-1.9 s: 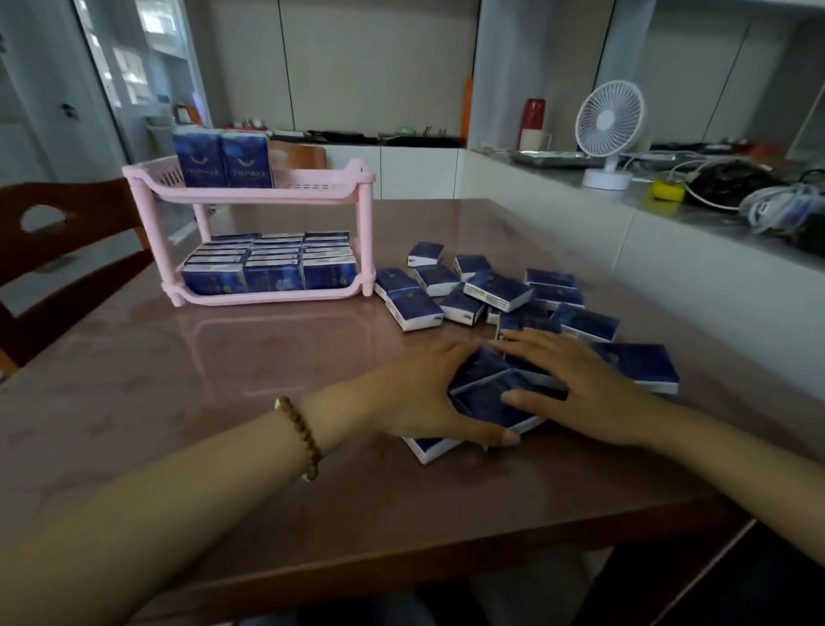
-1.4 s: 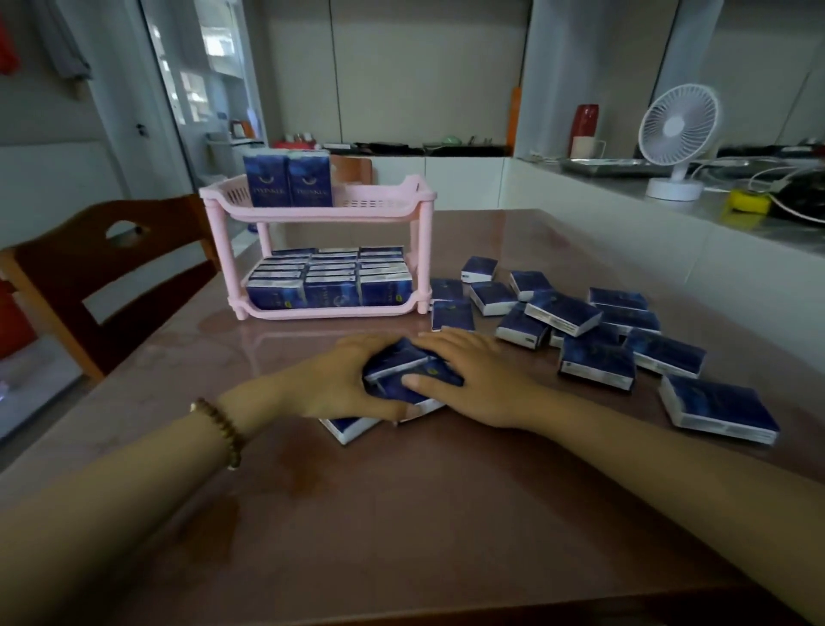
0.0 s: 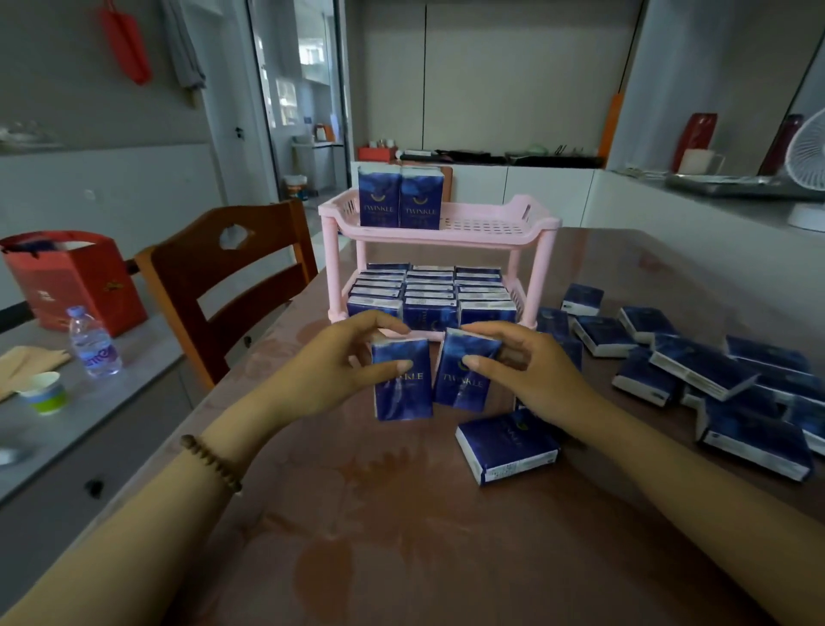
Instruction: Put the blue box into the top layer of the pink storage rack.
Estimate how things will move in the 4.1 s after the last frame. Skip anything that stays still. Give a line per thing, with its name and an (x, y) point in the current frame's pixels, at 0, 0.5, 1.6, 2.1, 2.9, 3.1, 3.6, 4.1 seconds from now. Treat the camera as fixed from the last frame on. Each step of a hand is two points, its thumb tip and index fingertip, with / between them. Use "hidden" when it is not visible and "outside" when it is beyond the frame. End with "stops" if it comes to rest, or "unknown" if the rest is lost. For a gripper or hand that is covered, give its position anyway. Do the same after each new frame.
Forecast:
blue Twinkle box: (401, 378) (370, 185) (378, 207) (376, 203) stops
blue Twinkle box: (465, 370) (464, 202) (423, 213) (419, 203) stops
blue Twinkle box: (507, 445) (507, 445) (507, 445) (507, 445) (504, 443) (502, 444) (451, 389) (405, 252)
blue Twinkle box: (531, 416) (531, 416) (531, 416) (531, 416) (551, 400) (553, 402) (553, 398) (523, 252)
left hand: (411, 364)/(411, 338) (364, 152)/(365, 141) (366, 185)/(362, 164) (388, 192)/(383, 161) (521, 438)/(499, 418) (515, 448)/(495, 428) (466, 381)/(466, 356) (400, 227)/(403, 215)
right hand: (466, 360)/(458, 329) (464, 176)/(463, 146) (416, 195)/(424, 168) (434, 197)/(435, 156) (555, 392)/(550, 371) (554, 401)/(550, 374) (544, 422)/(551, 388) (534, 237)/(536, 207)

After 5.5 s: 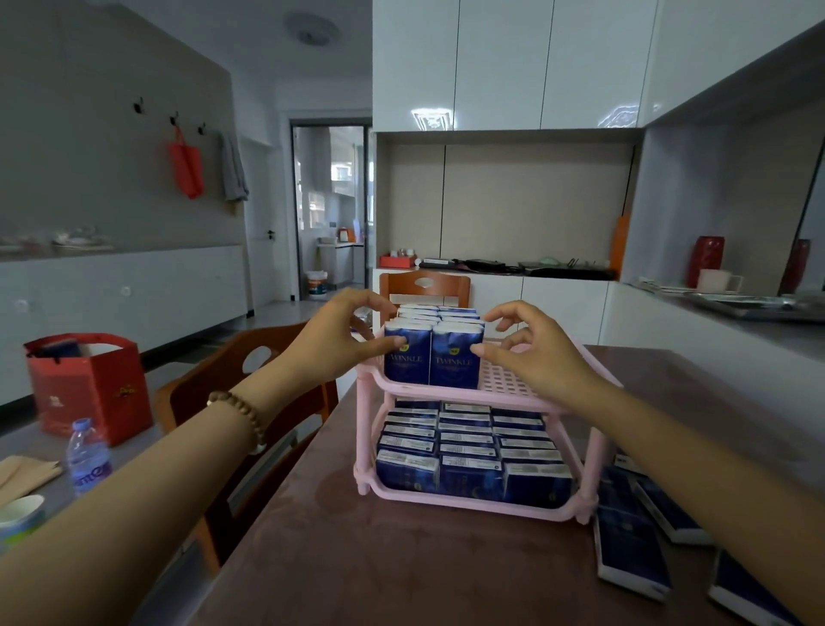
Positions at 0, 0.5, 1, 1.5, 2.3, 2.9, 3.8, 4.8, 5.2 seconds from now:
blue Twinkle box: (630, 555) (630, 555) (645, 560) (654, 601) (588, 609) (551, 302) (498, 334) stops
blue Twinkle box: outside outside outside outside (671, 625) (616, 307) (533, 337) stops
left hand: (401, 336)/(396, 307) (582, 454)/(571, 425) (674, 567)/(639, 555) outside/(641, 590) (592, 603)/(591, 559) (555, 288)/(557, 265) (499, 322)/(502, 317) (502, 312)/(497, 312) (552, 300)/(538, 277)
right hand: (476, 342)/(483, 314) (632, 403)/(632, 374) (774, 539)/(741, 496) (716, 620)/(699, 564) (613, 595)/(586, 544) (575, 276)/(563, 270) (506, 322)/(506, 315) (522, 329)/(515, 310) (585, 337)/(568, 297)

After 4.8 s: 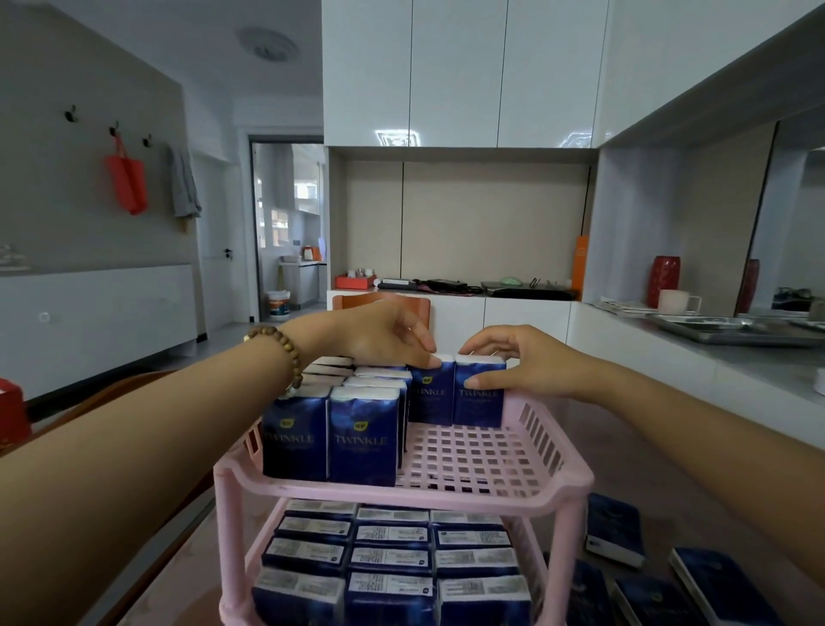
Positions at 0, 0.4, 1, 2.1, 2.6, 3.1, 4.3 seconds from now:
blue Twinkle box: outside outside outside (597, 607) (467, 356) (445, 381) (431, 398)
blue Twinkle box: outside outside outside (762, 609) (563, 386) (512, 380) (480, 399)
left hand: (438, 358)/(434, 356) (494, 352)/(479, 316) outside outside/(615, 572) (475, 333)/(465, 318) (458, 356)/(456, 344) (439, 367)/(442, 349)
right hand: (465, 379)/(457, 352) (541, 401)/(519, 339) outside outside/(739, 541) (578, 363)/(575, 333) (522, 364)/(524, 339) (487, 380)/(496, 352)

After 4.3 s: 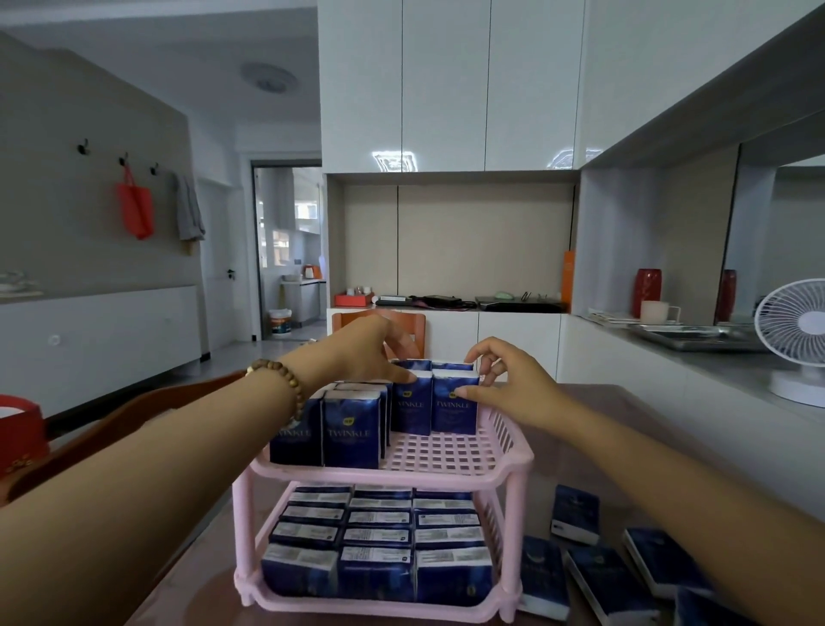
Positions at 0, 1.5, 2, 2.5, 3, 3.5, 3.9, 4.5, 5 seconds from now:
blue Twinkle box: (611, 586) (640, 620) outside outside outside (420, 529) (425, 365) (419, 396) (412, 409)
blue Twinkle box: (709, 611) outside outside outside outside (533, 510) (496, 373) (465, 403) (457, 411)
blue Twinkle box: (541, 577) (530, 573) outside outside outside stops
left hand: (416, 373)/(419, 359) (655, 614)/(633, 559) outside outside outside (410, 509)/(435, 479) (417, 345)/(414, 341) (420, 372)/(412, 364) (409, 388)/(414, 376)
right hand: (457, 384)/(465, 360) outside/(721, 608) outside outside outside (535, 500)/(519, 450) (495, 355)/(495, 332) (465, 390)/(477, 372) (455, 407)/(474, 375)

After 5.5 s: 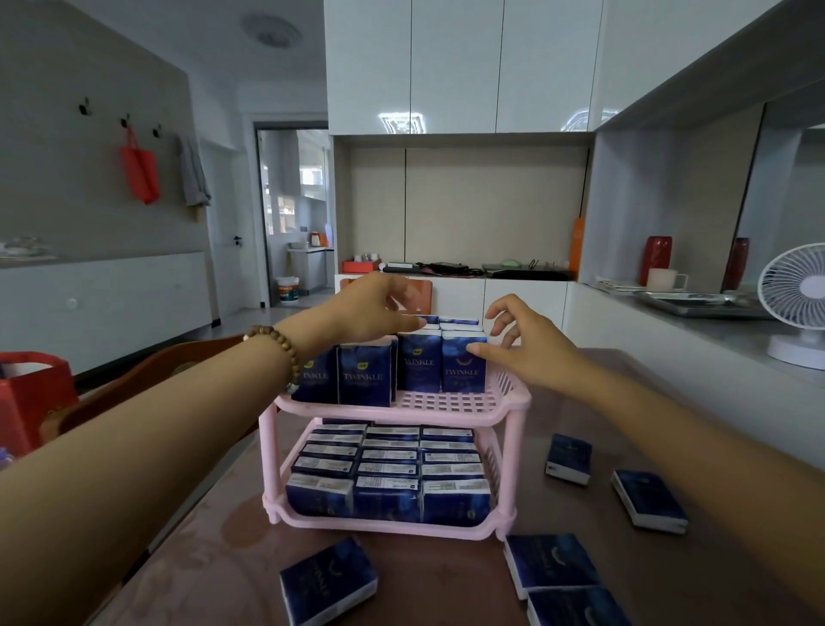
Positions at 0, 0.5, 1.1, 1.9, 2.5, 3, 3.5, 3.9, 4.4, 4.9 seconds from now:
blue Twinkle box: (420, 360) (424, 379) (424, 379) (424, 379) (424, 379) (424, 379) hidden hidden hidden hidden
blue Twinkle box: (463, 361) (470, 382) (470, 382) (470, 382) (470, 382) (470, 382) hidden hidden hidden hidden
blue Twinkle box: (550, 563) (550, 563) (536, 586) (497, 610) (472, 590) (430, 328) (429, 352) (416, 368) (417, 369) (417, 378)
blue Twinkle box: (575, 608) (575, 608) (568, 623) outside (555, 583) (498, 343) (479, 354) (464, 369) (465, 369) (467, 379)
left hand: (424, 319)/(423, 309) (531, 489)/(530, 480) (560, 619)/(516, 560) outside/(495, 562) (479, 579)/(482, 564) (430, 307)/(436, 290) (432, 329)/(427, 321) (418, 339)/(421, 330) (422, 345)/(421, 318) (430, 502)/(424, 459)
right hand: (467, 343)/(484, 315) (581, 480)/(591, 457) outside/(590, 612) outside/(544, 616) (554, 584)/(530, 542) (499, 330)/(501, 300) (478, 342)/(475, 319) (460, 355)/(460, 334) (470, 352)/(472, 321) (540, 526)/(530, 476)

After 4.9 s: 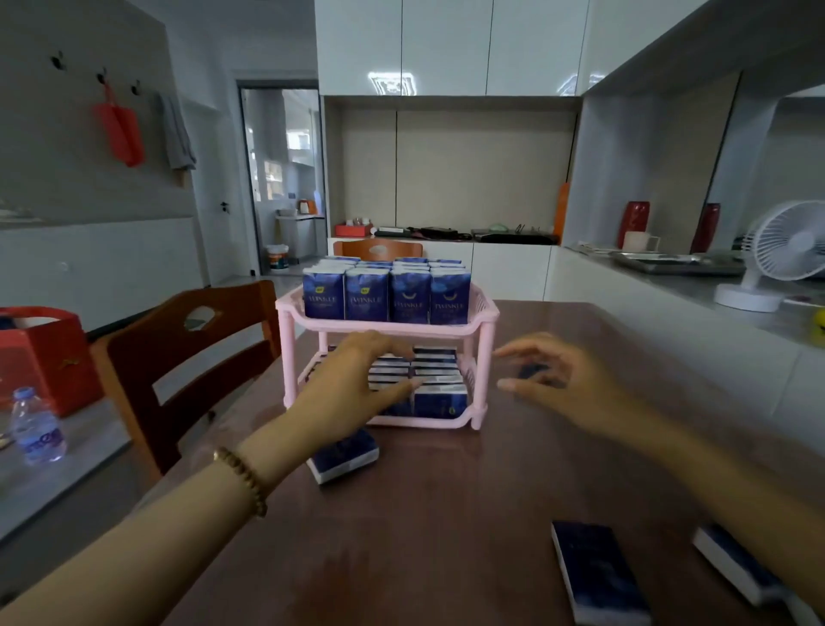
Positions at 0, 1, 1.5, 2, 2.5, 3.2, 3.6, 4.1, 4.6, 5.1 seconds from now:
blue Twinkle box: (343, 454) (440, 502) (444, 513) (421, 443) (404, 284) (414, 286) (411, 297) stops
blue Twinkle box: (598, 572) (528, 533) (519, 528) (509, 411) (487, 288) (461, 287) (453, 298) (450, 300) (447, 290) (447, 290)
left hand: (419, 379)/(415, 353) (436, 493)/(430, 455) (451, 529)/(442, 470) (422, 443)/(419, 429) (400, 269)/(402, 256) (411, 273)/(410, 257) (408, 286)/(410, 266) (403, 283)/(401, 257) (529, 288)/(517, 259) (561, 372)/(545, 351)
right hand: (497, 387)/(492, 356) (497, 485)/(486, 462) (516, 553)/(508, 489) (500, 434)/(500, 405) (487, 280)/(487, 260) (466, 273)/(458, 250) (454, 288)/(453, 268) (446, 294)/(446, 269) (549, 300)/(542, 273) (611, 375)/(603, 354)

